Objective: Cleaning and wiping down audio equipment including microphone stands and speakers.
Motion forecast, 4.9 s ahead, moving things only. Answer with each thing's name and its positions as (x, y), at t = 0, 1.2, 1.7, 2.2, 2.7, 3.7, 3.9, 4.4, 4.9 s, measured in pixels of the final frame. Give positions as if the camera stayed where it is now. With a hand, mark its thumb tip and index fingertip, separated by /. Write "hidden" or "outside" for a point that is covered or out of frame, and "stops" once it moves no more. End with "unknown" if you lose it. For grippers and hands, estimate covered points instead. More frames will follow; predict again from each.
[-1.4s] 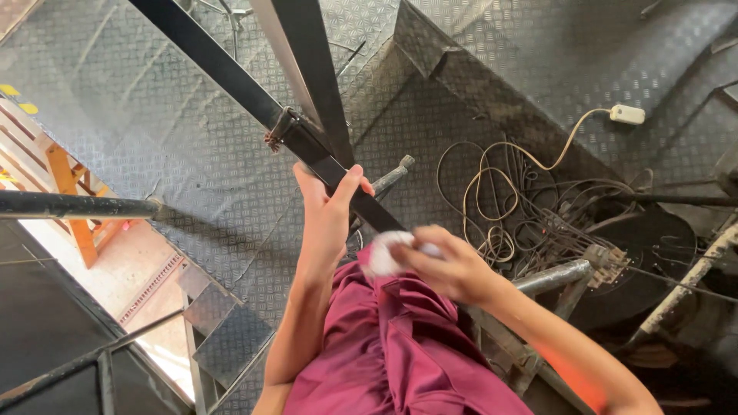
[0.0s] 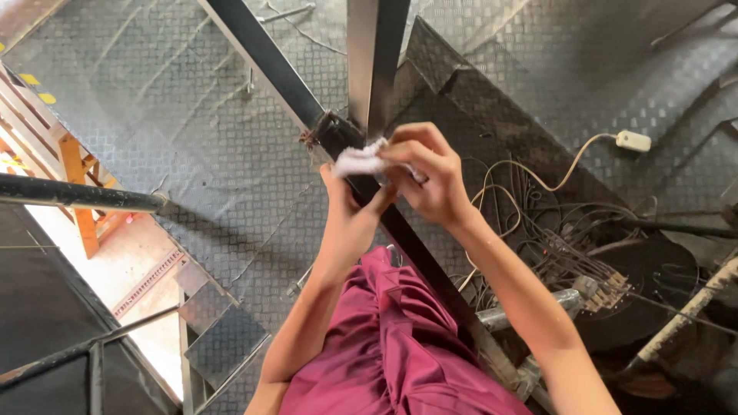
white cleaning cloth: (364, 163) (400, 188) (405, 152) (408, 35) outside (340, 62) (330, 47) (326, 51) (381, 175)
black X-frame keyboard stand: (344, 138) (348, 143) (337, 90) outside (267, 8) (305, 83) (298, 84) (301, 104) (323, 127)
left hand: (394, 190)/(376, 168) (395, 195)/(366, 155) (348, 145)/(351, 98) (347, 20)/(335, 33) (293, 22)/(297, 37) (323, 152)/(320, 82) (313, 136)/(306, 75) (330, 170)/(323, 134) (336, 187)/(273, 55)
right hand: (382, 161)/(378, 154) (375, 228)/(388, 200) (366, 190)/(385, 174) (372, 76)/(377, 49) (271, 21)/outside (307, 107)/(315, 48) (299, 105)/(311, 21) (351, 51)/(348, 49) (395, 147)/(384, 149)

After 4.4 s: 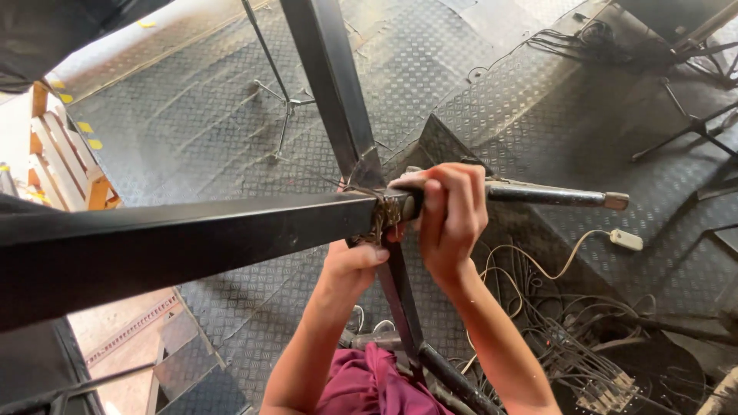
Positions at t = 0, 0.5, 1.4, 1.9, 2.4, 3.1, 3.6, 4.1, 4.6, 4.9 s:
white cleaning cloth: (408, 180) (428, 262) (426, 246) (408, 243) (419, 211) (387, 214) (401, 218) (362, 225) (358, 222) (360, 218)
black X-frame keyboard stand: (381, 207) (387, 222) (388, 189) (348, 184) (366, 174) (376, 194) (382, 200) (352, 207) (342, 201) (350, 203)
left hand: (390, 255)/(388, 227) (393, 268)/(357, 168) (412, 228)/(411, 129) (366, 248)/(381, 171) (404, 187)/(394, 161) (350, 204)/(393, 165) (365, 218)/(400, 168) (271, 241)/(376, 180) (299, 208)/(369, 173) (309, 213)/(375, 168)
right hand: (429, 186)/(420, 178) (443, 243)/(430, 242) (399, 241)/(405, 236) (385, 243)/(365, 231) (402, 211)/(403, 202) (382, 207)/(381, 215) (398, 230)/(399, 225) (365, 244)/(360, 227) (378, 246)/(369, 225) (370, 236)/(363, 219)

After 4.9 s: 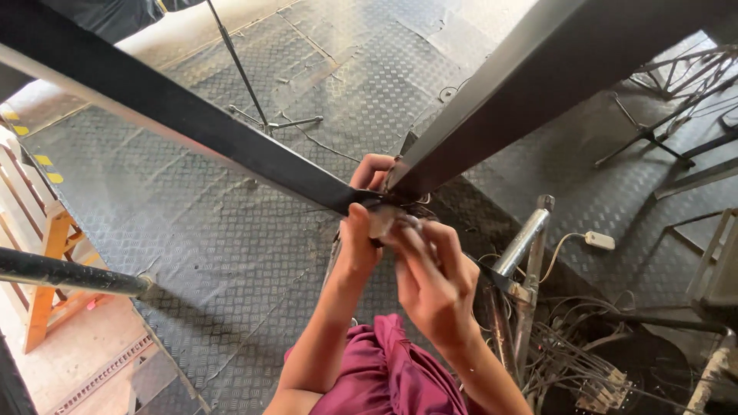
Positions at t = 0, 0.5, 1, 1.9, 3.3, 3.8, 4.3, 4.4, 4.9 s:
white cleaning cloth: (390, 221) (398, 238) (410, 263) (411, 249) (369, 257) (372, 276) (378, 291) (363, 291) (378, 298)
black X-frame keyboard stand: (386, 205) (389, 215) (394, 224) (391, 221) (330, 206) (312, 218) (313, 224) (314, 224) (319, 227)
left hand: (354, 216)/(401, 171) (341, 208)/(398, 181) (362, 204)/(407, 194) (369, 220)/(391, 188) (347, 235)/(396, 243) (330, 246)/(365, 228) (325, 248)/(372, 220) (319, 244)/(370, 212) (329, 253)/(372, 229)
right hand: (400, 239)/(394, 222) (415, 250)/(407, 241) (419, 282)/(420, 265) (411, 268)/(421, 249) (368, 277)/(360, 250) (376, 303)/(383, 279) (375, 297)/(365, 264) (360, 272)/(349, 252) (379, 287)/(372, 257)

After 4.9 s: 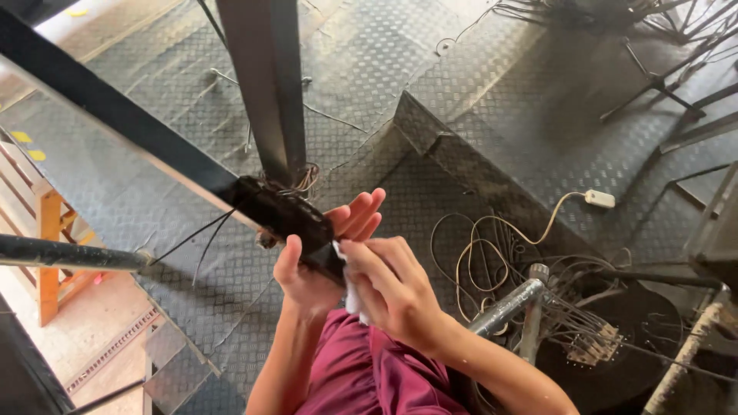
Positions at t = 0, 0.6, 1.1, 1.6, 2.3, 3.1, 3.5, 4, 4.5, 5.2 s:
white cleaning cloth: (352, 286) (394, 320) (401, 303) (414, 327) (428, 313) (428, 319) (411, 262) (425, 263) (437, 278) (381, 277)
black X-frame keyboard stand: (283, 213) (280, 225) (259, 196) (246, 201) (248, 204) (253, 185) (278, 200) (386, 220) (401, 248) (384, 225)
left hand: (295, 241)/(341, 215) (309, 262)/(337, 236) (337, 259)/(349, 244) (361, 253)/(340, 252) (371, 250)/(350, 247) (374, 241)/(351, 239) (388, 261)/(366, 266) (416, 329)/(416, 263) (243, 238)/(357, 181) (302, 172)/(354, 176)
right hand: (354, 274)/(344, 244) (395, 307)/(390, 286) (391, 292)/(395, 279) (398, 335)/(415, 286) (419, 324)/(430, 280) (408, 312)/(429, 275) (399, 261)/(428, 208) (390, 230)/(411, 238) (416, 257)/(434, 251) (388, 281)/(389, 246)

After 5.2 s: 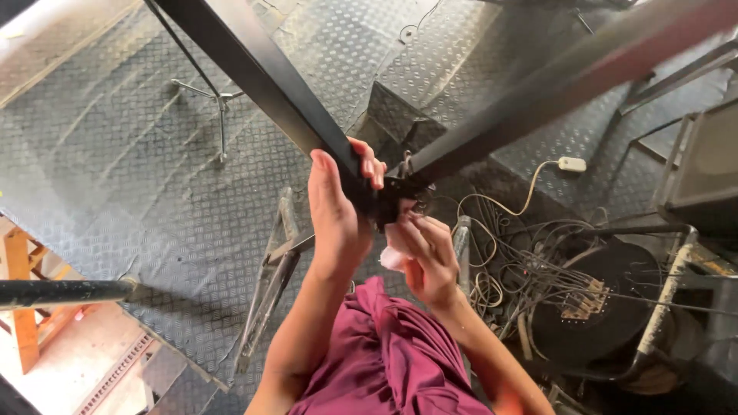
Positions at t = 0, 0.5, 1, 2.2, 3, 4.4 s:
white cleaning cloth: (395, 251) (358, 61) (379, 136) (386, 225) (436, 213) hidden
black X-frame keyboard stand: (394, 198) (393, 212) (379, 220) (365, 230) (435, 217) (518, 266)
left hand: (310, 154)/(360, 153) (357, 171)/(384, 171) (365, 177)/(364, 75) (357, 217)/(346, 206) (420, 202)/(430, 204) (525, 262)/(529, 244)
right hand: (403, 254)/(399, 221) (368, 29)/outside (338, 132)/(379, 86) (363, 213)/(359, 172) (408, 213)/(426, 171) (498, 271)/(504, 267)

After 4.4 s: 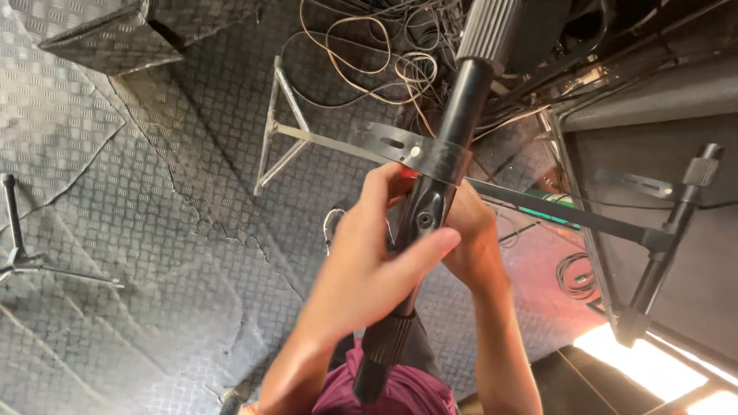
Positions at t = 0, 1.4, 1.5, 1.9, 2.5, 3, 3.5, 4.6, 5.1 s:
white cleaning cloth: hidden (368, 182) (332, 162) (178, 133) (74, 102) (164, 152) (492, 247) (487, 306) (489, 362)
black X-frame keyboard stand: (432, 173) (366, 163) (336, 150) (211, 121) (172, 100) (157, 82) (342, 167) (445, 175) (474, 217)
left hand: (444, 243)/(417, 173) (343, 219)/(305, 155) (313, 213)/(278, 148) (173, 171)/(139, 113) (64, 143)/(26, 87) outside (482, 233)/(479, 201) (560, 236)/(543, 225) (582, 341)/(558, 316)
right hand: (422, 218)/(422, 202) (321, 161)/(342, 165) (268, 146)/(314, 162) (109, 109)/(166, 120) (23, 89)/(61, 87) (142, 118)/(158, 104) (481, 229)/(492, 221) (507, 238)/(496, 241) (527, 319)/(524, 316)

